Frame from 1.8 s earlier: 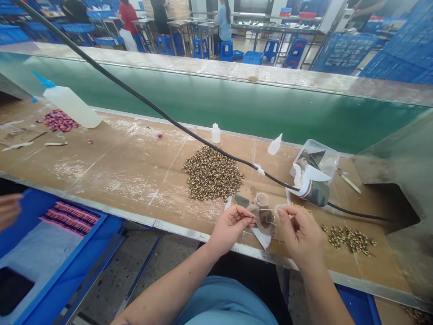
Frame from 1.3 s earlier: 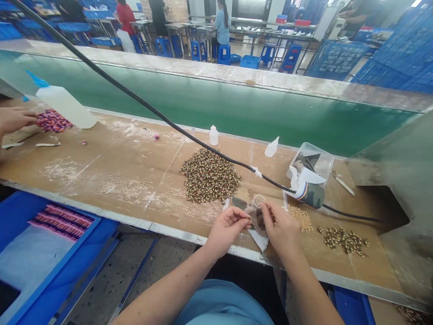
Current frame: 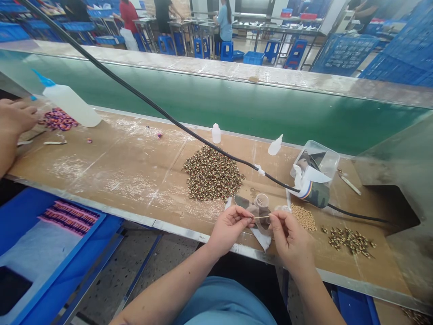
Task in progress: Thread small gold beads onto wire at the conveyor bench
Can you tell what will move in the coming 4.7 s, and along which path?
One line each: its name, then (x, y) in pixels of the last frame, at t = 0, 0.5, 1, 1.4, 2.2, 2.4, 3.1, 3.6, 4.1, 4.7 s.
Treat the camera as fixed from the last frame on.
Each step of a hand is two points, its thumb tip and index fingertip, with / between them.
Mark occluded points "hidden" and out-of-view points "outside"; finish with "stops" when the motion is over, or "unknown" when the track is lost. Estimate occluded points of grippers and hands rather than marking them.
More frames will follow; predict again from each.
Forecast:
thin wooden glue stick: (262, 217) (262, 217) (275, 217) (272, 213) (279, 222) (279, 222) (279, 222) (279, 222) (279, 222) hidden
small gold metal bell-shaped cap: (254, 218) (254, 217) (255, 219) (255, 218) (256, 220) (257, 220) (257, 220) (257, 220) (260, 224) (264, 226)
left hand: (256, 219)/(249, 218) (256, 219)/(249, 218) (255, 219)/(248, 218) (255, 219)/(248, 219) (256, 220)/(251, 219) (257, 221)/(251, 219) (256, 221)/(251, 219) (257, 221)/(251, 219) (261, 223)/(253, 222) (268, 225)/(258, 223)
right hand: (273, 217)/(269, 220) (272, 219)/(267, 221) (281, 215)/(277, 213) (278, 212)/(275, 211) (304, 228)/(300, 229) (316, 234)/(312, 238) (313, 237)/(307, 239) (313, 238)/(307, 237) (311, 233)/(305, 236) (273, 230)/(268, 232)

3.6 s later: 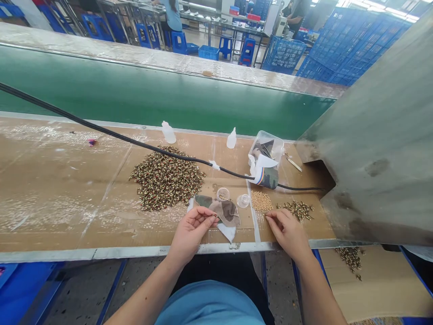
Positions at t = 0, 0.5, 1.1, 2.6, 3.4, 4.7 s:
small gold metal bell-shaped cap: (217, 216) (219, 218) (223, 219) (227, 221) (226, 222) (227, 224)
left hand: (216, 217)/(212, 216) (219, 218)/(214, 218) (225, 218)/(219, 218) (229, 223)/(224, 222) stops
right hand: (269, 217)/(265, 218) (267, 214)/(264, 217) (234, 220)/(230, 223) (234, 223)/(231, 225) (234, 228)/(227, 225) (235, 224)/(231, 227)

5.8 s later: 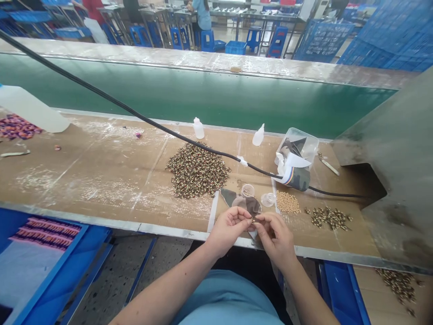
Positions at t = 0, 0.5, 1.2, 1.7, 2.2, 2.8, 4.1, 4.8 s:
thin wooden glue stick: hidden hidden (259, 208) (246, 196) (246, 197) (245, 194) (248, 198) (248, 207)
small gold metal bell-shaped cap: hidden hidden hidden hidden hidden (209, 201) (233, 199) (233, 206)
left hand: (256, 219)/(248, 218) (259, 226)/(249, 221) (211, 198)/(214, 200) (204, 204)/(213, 205) (204, 206)/(211, 208) (208, 204)/(210, 203) (231, 205)/(228, 202) (237, 209)/(231, 207)
right hand: (257, 223)/(255, 221) (291, 218)/(288, 216) (291, 211)/(290, 210) (249, 199)/(247, 196) (248, 200)/(247, 198) (249, 200)/(246, 196) (256, 201)/(254, 200) (257, 212)/(254, 212)

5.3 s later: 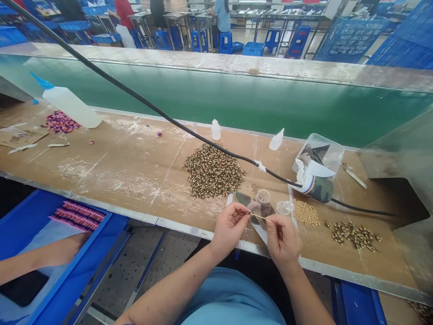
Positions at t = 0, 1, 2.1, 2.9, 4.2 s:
thin wooden glue stick: (260, 217) (272, 206) (261, 216) (267, 205) (280, 218)
small gold metal bell-shaped cap: (251, 213) (251, 214) (250, 213) (251, 213) (260, 222)
left hand: (253, 216)/(247, 213) (253, 217)/(247, 216) (252, 216)/(247, 216) (251, 216)/(247, 216) (260, 222)/(256, 220)
right hand: (269, 221)/(265, 222) (276, 209)/(274, 207) (270, 220)/(267, 219) (273, 211)/(271, 209) (313, 225)/(307, 226)

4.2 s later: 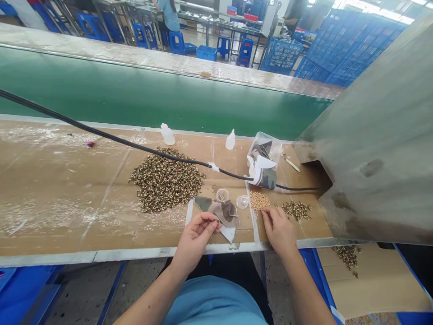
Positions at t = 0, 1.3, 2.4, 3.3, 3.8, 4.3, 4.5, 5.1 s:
right hand: (265, 211)/(262, 213) (266, 213)/(263, 216) (265, 214)/(262, 215) (267, 214)/(263, 215) (264, 214)/(261, 214) (263, 215)/(260, 214) (264, 214)/(259, 213) (258, 217)/(254, 219)

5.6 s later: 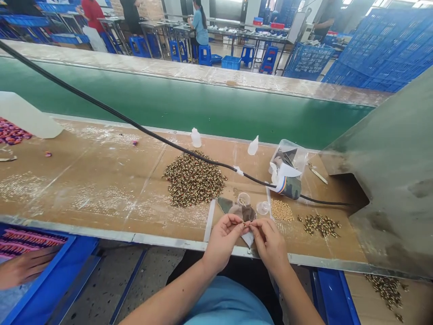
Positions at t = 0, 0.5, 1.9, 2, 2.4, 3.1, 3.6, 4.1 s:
small gold metal bell-shaped cap: (244, 223) (244, 225) (247, 229) (247, 229) (247, 228) (244, 225) (235, 217) (236, 220)
left hand: (247, 224)/(241, 223) (246, 223)/(240, 223) (250, 230)/(245, 231) (250, 229)/(244, 229) (248, 227)/(243, 227) (247, 225)/(241, 225) (235, 218)/(230, 218) (238, 220)/(233, 220)
right hand: (253, 227)/(250, 228) (253, 229)/(249, 228) (252, 236)/(249, 230) (251, 236)/(249, 231) (254, 230)/(252, 232) (257, 226)/(254, 229) (255, 227)/(253, 228) (251, 229)/(248, 230)

